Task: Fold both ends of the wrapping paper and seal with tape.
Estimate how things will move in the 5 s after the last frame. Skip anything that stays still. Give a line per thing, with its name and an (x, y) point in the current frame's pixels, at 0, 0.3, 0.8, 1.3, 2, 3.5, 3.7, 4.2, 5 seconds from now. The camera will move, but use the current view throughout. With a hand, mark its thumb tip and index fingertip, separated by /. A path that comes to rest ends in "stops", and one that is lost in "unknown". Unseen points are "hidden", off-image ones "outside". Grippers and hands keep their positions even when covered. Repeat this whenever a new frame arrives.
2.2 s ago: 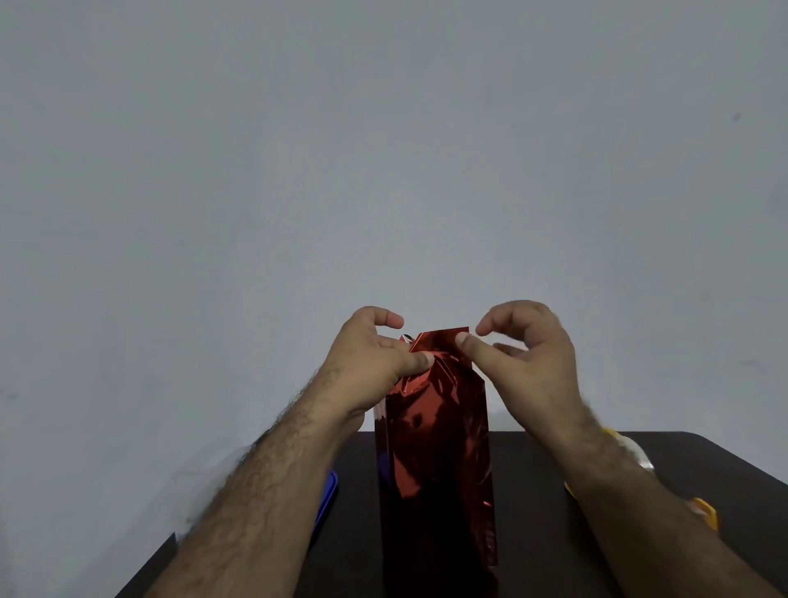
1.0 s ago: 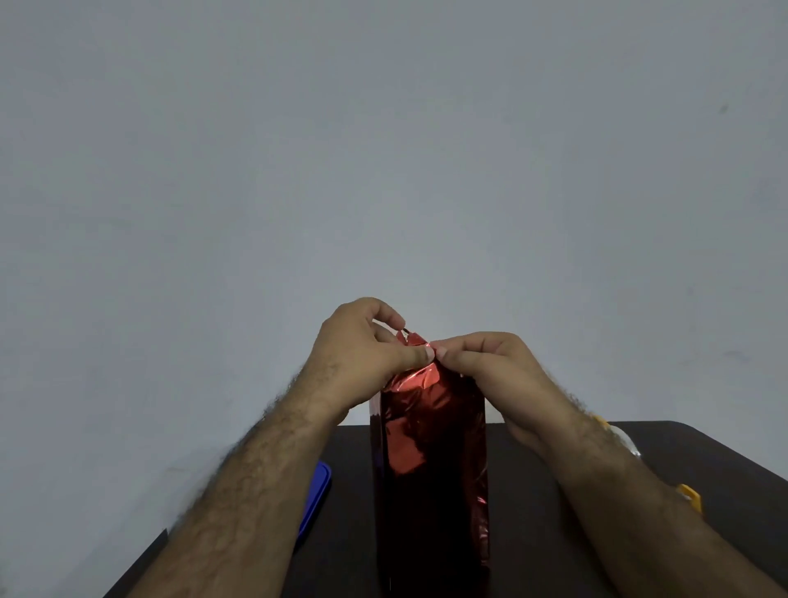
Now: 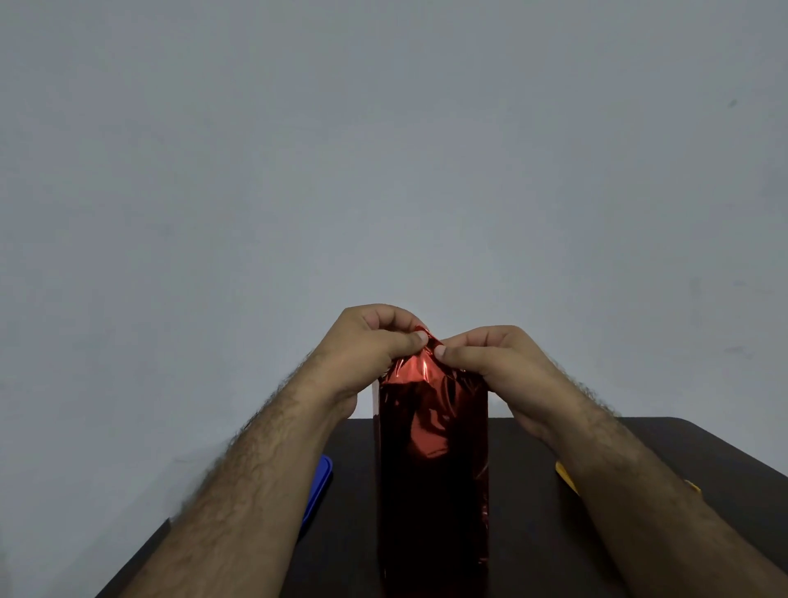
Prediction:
box wrapped in red foil paper: (432, 475) (432, 466) (426, 465) (427, 466) (425, 464) (429, 461) (431, 461) (421, 455) (433, 460)
left hand: (420, 342)/(424, 339) (421, 344)/(421, 345) (418, 348)/(417, 360) (417, 349)/(430, 349) (425, 358)/(421, 380) (445, 378)/(441, 366) (444, 354)/(445, 369) (429, 348)/(432, 359) (443, 353)/(428, 370)
right hand: (440, 350)/(436, 361) (439, 354)/(437, 370) (431, 355)/(439, 361) (444, 362)/(440, 364) (441, 392)/(434, 368) (439, 401)/(440, 369) (439, 416)/(442, 372) (444, 389)/(447, 356) (615, 417)/(613, 427)

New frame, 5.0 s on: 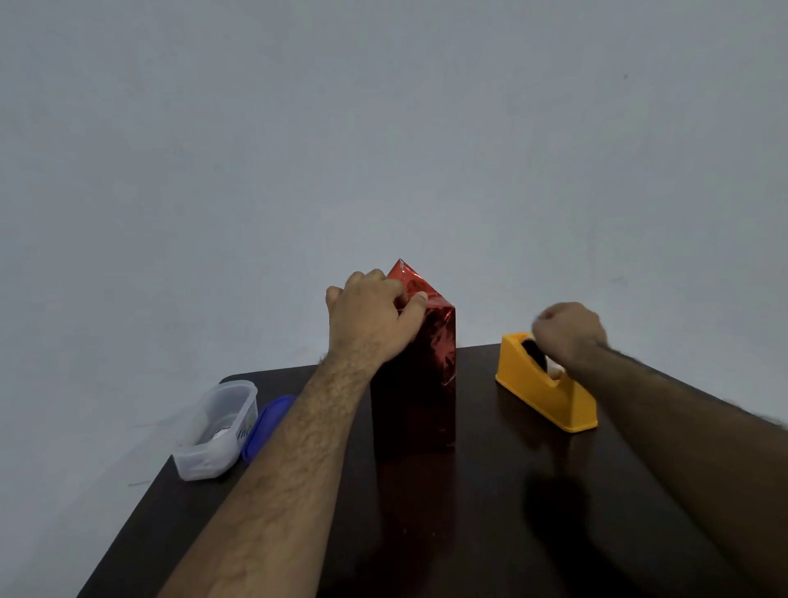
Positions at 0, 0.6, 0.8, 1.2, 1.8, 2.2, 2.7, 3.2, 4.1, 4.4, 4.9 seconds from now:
piece of clear tape: hidden hidden hidden hidden hidden hidden (427, 271) (423, 287) hidden hidden hidden
left hand: (419, 287)/(404, 304) (421, 298)/(401, 317) (415, 300)/(399, 314) (412, 299)/(399, 308) (414, 298)/(400, 306) (422, 302)/(410, 304) (418, 309)/(410, 290) (416, 310)/(414, 290) (412, 317)/(410, 290) stops
right hand: (542, 328)/(540, 336) (576, 382)/(577, 378) (581, 373)/(579, 371) (596, 381)/(590, 383) (588, 424)/(598, 426) (537, 328)/(532, 333) (436, 267)/(428, 266) (434, 288)/(424, 289) (464, 273)/(477, 274) (412, 290)/(432, 294) (429, 280)/(435, 301)

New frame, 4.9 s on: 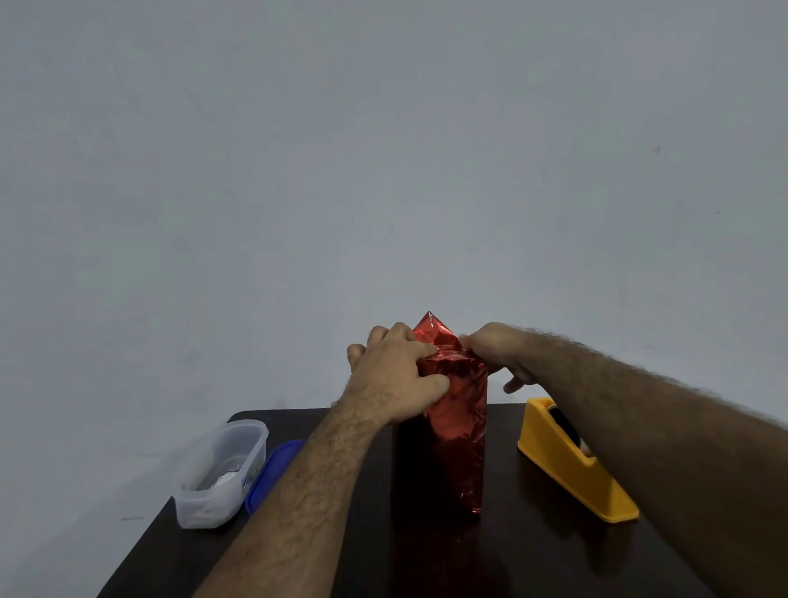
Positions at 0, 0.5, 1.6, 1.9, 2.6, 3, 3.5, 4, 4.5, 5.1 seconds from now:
box wrapped in red foil paper: (441, 429) (444, 428) (475, 428) (470, 427) (467, 431) (454, 441) (457, 443) stops
left hand: (440, 374)/(438, 343) (426, 346)/(418, 317) (468, 355)/(468, 352) (467, 359)/(475, 348) (495, 368)/(481, 354) (482, 358)/(474, 366) (472, 362)/(476, 364) (472, 363)/(473, 359) stops
right hand: (457, 335)/(461, 356) (461, 329)/(463, 336) (483, 379)/(477, 350) (479, 376)/(473, 347) (503, 366)/(483, 349) (514, 366)/(481, 361) (548, 384)/(546, 389) (615, 448)/(626, 448) (636, 454)/(635, 446) (626, 478)/(639, 484)

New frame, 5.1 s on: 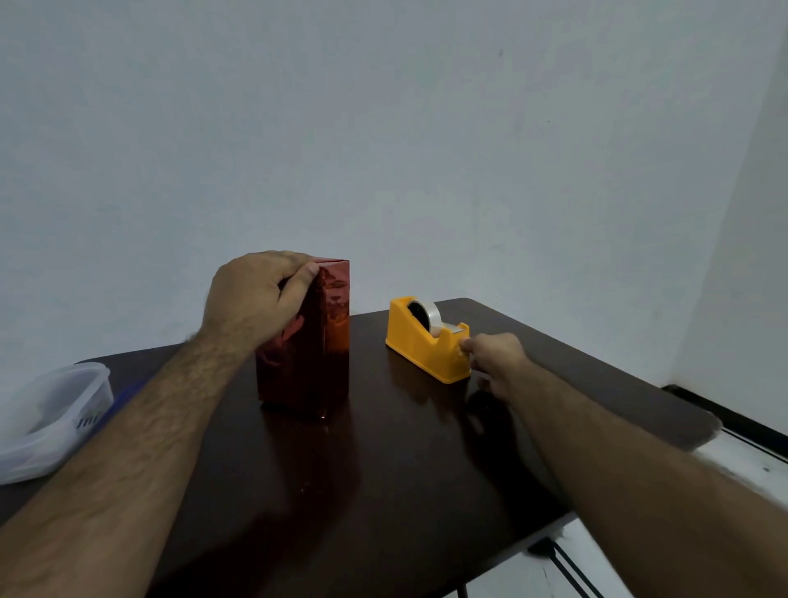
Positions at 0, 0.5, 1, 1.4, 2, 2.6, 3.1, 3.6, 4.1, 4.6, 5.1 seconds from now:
piece of clear tape: hidden hidden hidden hidden (339, 241) (320, 249) (320, 259) (319, 262) (321, 262) hidden hidden
left hand: (312, 262)/(313, 260) (312, 261)/(314, 261) (312, 263)/(312, 260) (312, 265)/(316, 261) (305, 269)/(323, 255) (294, 276)/(296, 254) (293, 277)/(299, 248) (290, 279)/(281, 239) stops

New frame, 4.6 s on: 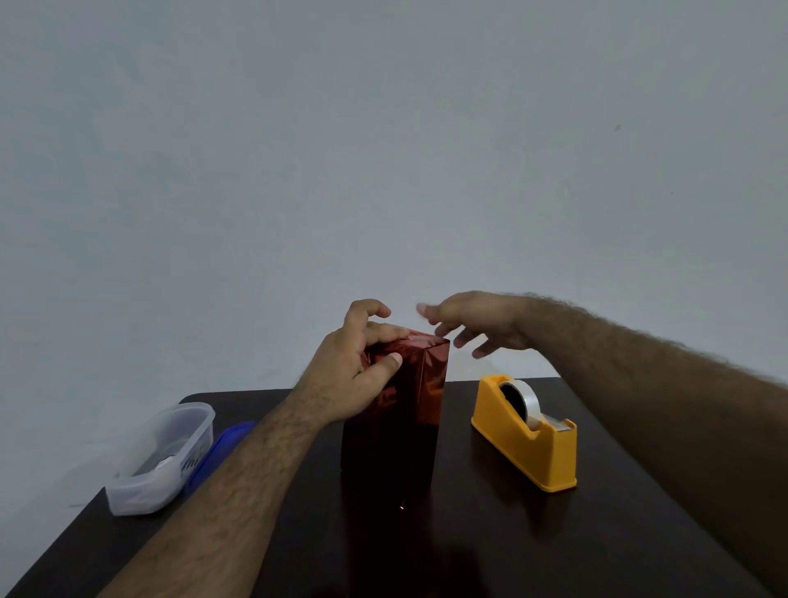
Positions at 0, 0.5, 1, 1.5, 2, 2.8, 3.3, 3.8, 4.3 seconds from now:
left hand: (394, 355)/(389, 315) (393, 355)/(389, 314) (370, 360)/(382, 301) (369, 329)/(376, 329) (373, 309)/(381, 319) (371, 316)/(379, 317) (386, 319)/(391, 325) (385, 332)/(375, 311) (355, 331)/(377, 331)
right hand: (419, 309)/(431, 323) (448, 337)/(431, 333) (404, 332)/(401, 320) (417, 279)/(397, 316) (385, 302)/(400, 303) (392, 316)/(393, 314) (387, 308)/(396, 322) (397, 337)/(398, 323) (402, 331)/(398, 324)

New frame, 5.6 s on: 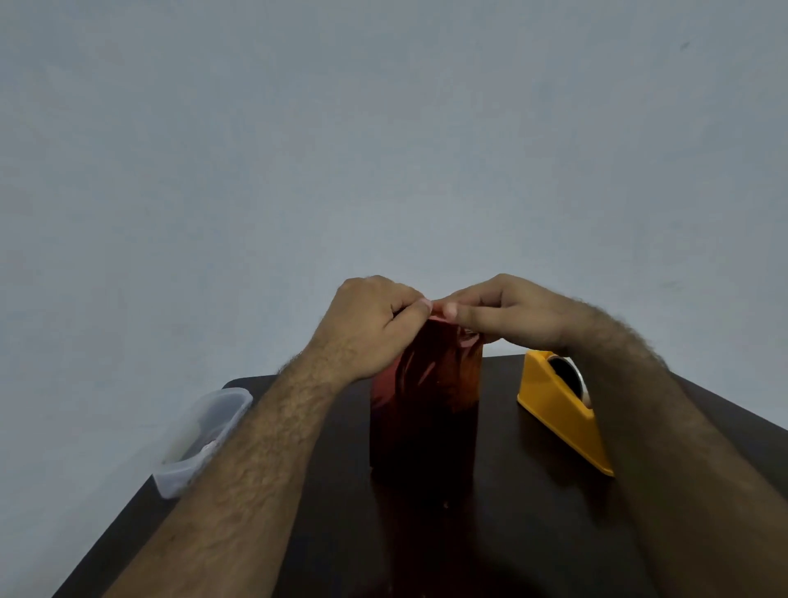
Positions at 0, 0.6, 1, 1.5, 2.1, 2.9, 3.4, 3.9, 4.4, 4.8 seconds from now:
piece of clear tape: hidden hidden hidden hidden hidden hidden hidden hidden (597, 384) (450, 269)
left hand: (424, 299)/(403, 335) (409, 312)/(413, 321) (413, 308)/(430, 308) (408, 312)/(429, 310) (413, 314)/(420, 317) (411, 314)/(420, 319) (412, 314)/(419, 319) (411, 314)/(417, 318) (431, 318)/(426, 323) (426, 311)/(428, 319)
right hand: (447, 302)/(427, 309) (436, 333)/(419, 312) (447, 299)/(433, 320) (430, 301)/(439, 340) (556, 323)/(564, 343) (633, 394)/(634, 381) (654, 430)/(661, 424) (644, 427)/(638, 439) (606, 388)/(604, 394) (461, 285)/(460, 283)

